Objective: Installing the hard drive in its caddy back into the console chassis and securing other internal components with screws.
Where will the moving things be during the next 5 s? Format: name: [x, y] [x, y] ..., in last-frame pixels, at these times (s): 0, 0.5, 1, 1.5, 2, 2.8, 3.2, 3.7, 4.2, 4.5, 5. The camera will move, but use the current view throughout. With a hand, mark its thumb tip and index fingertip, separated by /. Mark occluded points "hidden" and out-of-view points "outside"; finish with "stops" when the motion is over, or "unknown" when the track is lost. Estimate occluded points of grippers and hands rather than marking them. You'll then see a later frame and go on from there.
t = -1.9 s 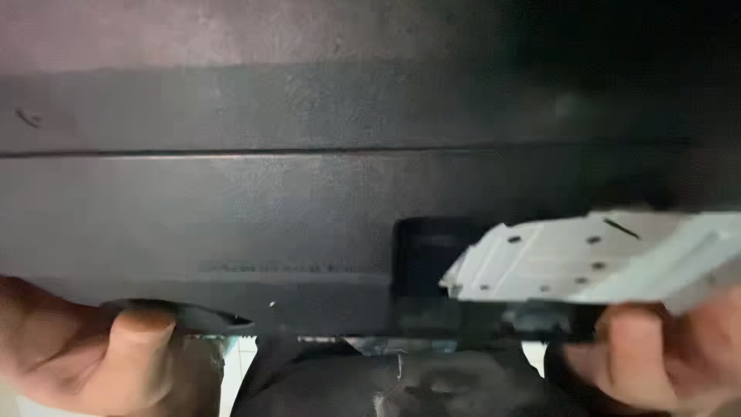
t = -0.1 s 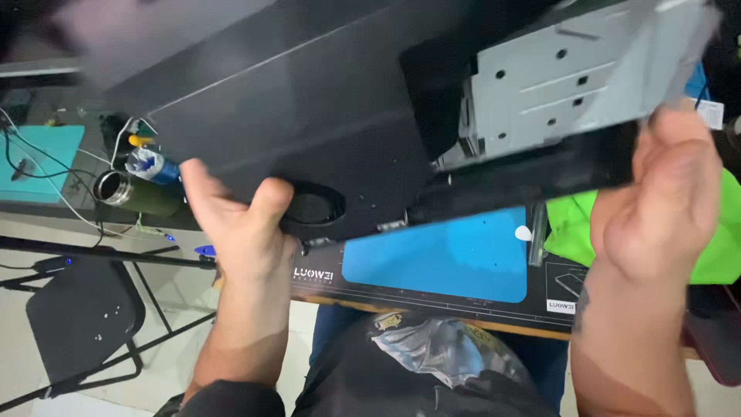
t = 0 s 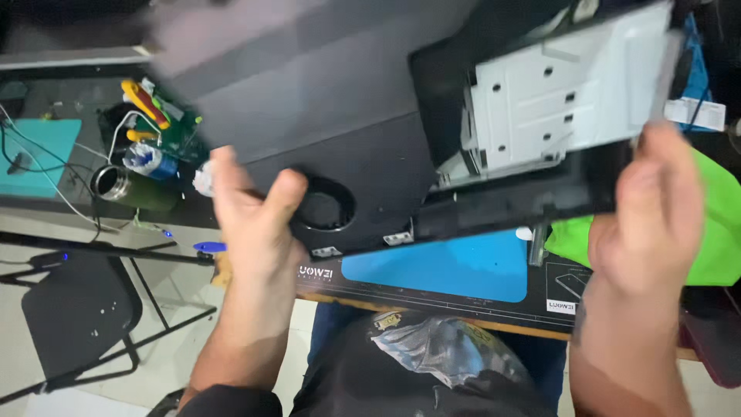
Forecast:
black game console chassis: [411, 104] [438, 213] [422, 220] [441, 226] [421, 220] [444, 217] [444, 221] [447, 231] [448, 233] [448, 232] [444, 226]
left hand: [294, 182]/[239, 147] [363, 233]/[354, 210] [361, 240]/[348, 211] [352, 249]/[336, 225] [277, 281]/[267, 244] [369, 224]/[362, 203] [379, 216]/[355, 178] [393, 214]/[356, 180] [395, 223]/[356, 185] [390, 223]/[361, 190] [397, 219]/[380, 190]
right hand: [641, 174]/[658, 137] [554, 285]/[563, 255] [553, 286]/[562, 269] [569, 308]/[561, 264] [656, 274]/[603, 232] [516, 282]/[535, 233] [508, 279]/[525, 236] [514, 284]/[532, 235] [520, 289]/[537, 240] [557, 250]/[555, 249] [549, 225]/[563, 223]

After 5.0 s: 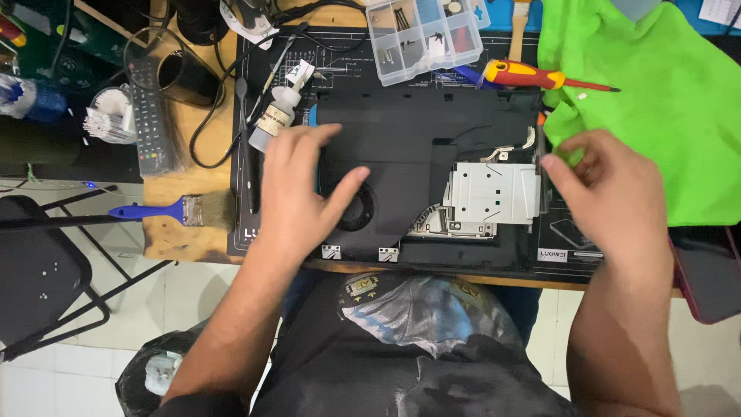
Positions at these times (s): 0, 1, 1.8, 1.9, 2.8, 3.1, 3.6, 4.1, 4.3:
small wooden brush with orange bristles: [519, 25] hidden [426, 236] [437, 245] [491, 235] [455, 245] [465, 237] [451, 235] [467, 240]
left hand: [364, 174]/[338, 135] [380, 173]/[378, 139] [354, 161]/[365, 138] stops

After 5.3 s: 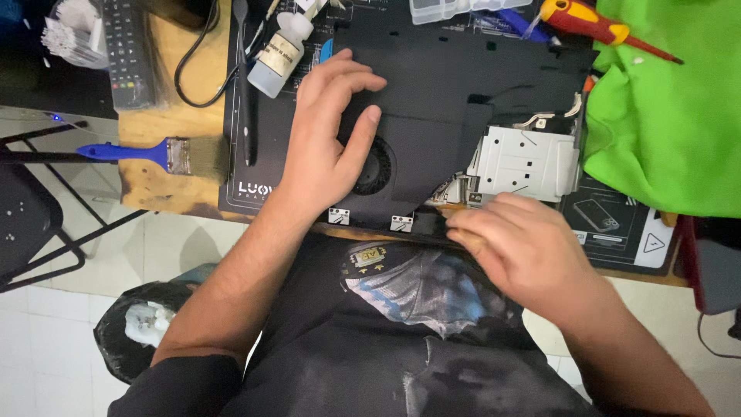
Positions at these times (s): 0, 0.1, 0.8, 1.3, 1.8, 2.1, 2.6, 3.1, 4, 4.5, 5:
small wooden brush with orange bristles: [457, 217] [455, 213] [563, 236] [592, 234] [635, 198] [446, 40] outside [477, 6] [390, 1] [432, 42] [467, 36]
left hand: [373, 113]/[381, 92] [372, 114]/[382, 93] [362, 111]/[353, 77] [351, 126]/[324, 69] [373, 133]/[348, 68] [379, 135]/[328, 60] [382, 138]/[319, 60] [381, 138]/[320, 62] [381, 137]/[309, 58] [385, 140]/[322, 60] [384, 146]/[342, 63]
right hand: [454, 242]/[456, 229] [457, 238]/[457, 227] [564, 225]/[559, 239] [605, 199]/[584, 172] [681, 153]/[656, 186] [452, 30]/[458, 29] outside/[471, 6] [481, 1]/[494, 12] outside [445, 25]/[455, 27] [471, 22]/[480, 35]

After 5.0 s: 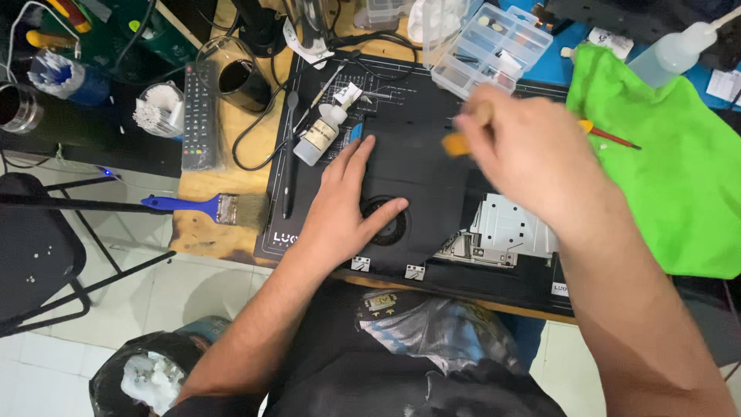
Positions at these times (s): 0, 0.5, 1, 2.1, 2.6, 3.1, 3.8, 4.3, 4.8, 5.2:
small wooden brush with orange bristles: [469, 131] [455, 123] [510, 124] [593, 135] [594, 142] [583, 214] [599, 232] [495, 197] [492, 199] [616, 170]
left hand: [404, 208]/[372, 145] [403, 209]/[372, 145] [402, 208]/[371, 144] [401, 208]/[371, 144] [401, 206]/[371, 144] [400, 206]/[370, 144] [399, 204]/[369, 144] [415, 217]/[392, 151] [419, 226]/[403, 164] [412, 209]/[399, 154]
right hand: [471, 122]/[478, 130] [462, 114]/[465, 120] [511, 107]/[518, 150] [597, 130]/[587, 159] [591, 142]/[598, 156] [587, 200]/[573, 238] [619, 216]/[594, 229] [483, 255]/[485, 211] [500, 230]/[500, 210] [602, 212]/[617, 192]

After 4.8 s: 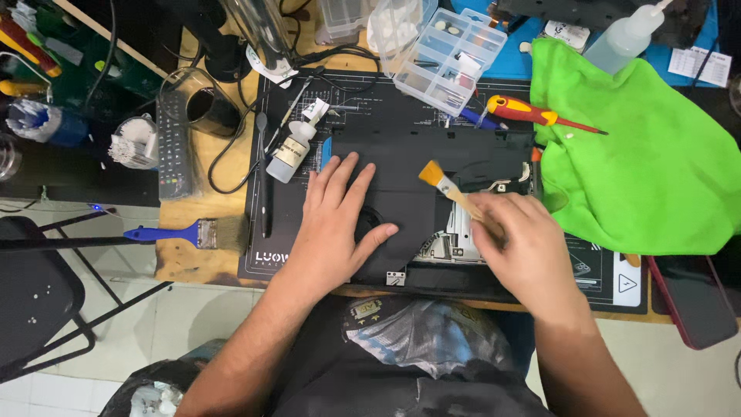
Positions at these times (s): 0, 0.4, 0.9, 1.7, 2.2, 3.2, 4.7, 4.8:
small wooden brush with orange bristles: [460, 199] [578, 156] [590, 160] [639, 176] stops
clear plastic screw organizer box: [449, 61] [449, 61] [449, 61] [440, 58] [442, 20] [471, 7] [534, 62] [479, 55]
left hand: [395, 232]/[373, 173] [384, 216]/[366, 163] [416, 102]/[362, 12] [455, 130]/[460, 94] [409, 75]/[410, 78] [438, 95]/[429, 53] [412, 56]/[403, 14] [378, 36]/outside
right hand: [476, 228]/[474, 208] [577, 199]/[589, 178] [498, 155]/[527, 105] [461, 41]/[482, 28] [465, 49]/[470, 49] [463, 86]/outside [503, 113]/[547, 47] [470, 91]/[508, 13]

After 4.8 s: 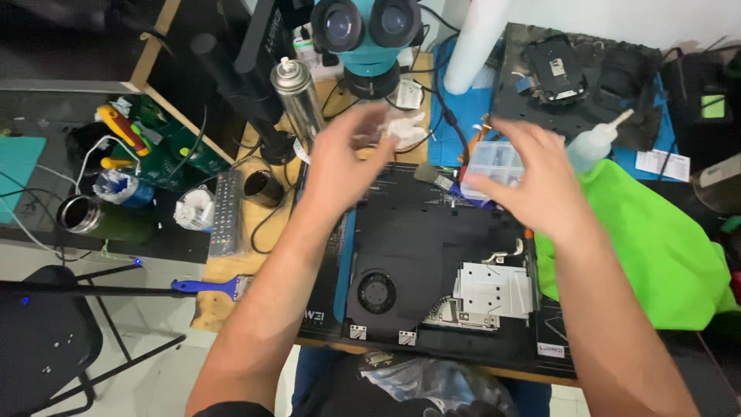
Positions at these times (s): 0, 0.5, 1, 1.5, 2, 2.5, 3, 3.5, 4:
silver spray can: [300, 102] [298, 97] [293, 99] [296, 99] [349, 115] [352, 152] [553, 165] [642, 202] [622, 194]
teal stereo microscope: [368, 37] [363, 30] [374, 29] [409, 23] [417, 9] stops
left hand: [399, 144]/[387, 114] [317, 114]/[276, 67] [312, 109]/[279, 75] [314, 106]/[275, 73] [366, 130]/[328, 89] [364, 169]/[318, 137] [375, 97]/[368, 78] [360, 109]/[350, 103] [335, 59]/[341, 50]
right hand: [469, 182]/[495, 129] [368, 69]/outside [376, 59]/[403, 6] [442, 49]/outside [458, 135]/[465, 124] [373, 191]/[376, 143] [524, 200]/[538, 180] [609, 225]/[620, 221] [593, 219]/[602, 215]

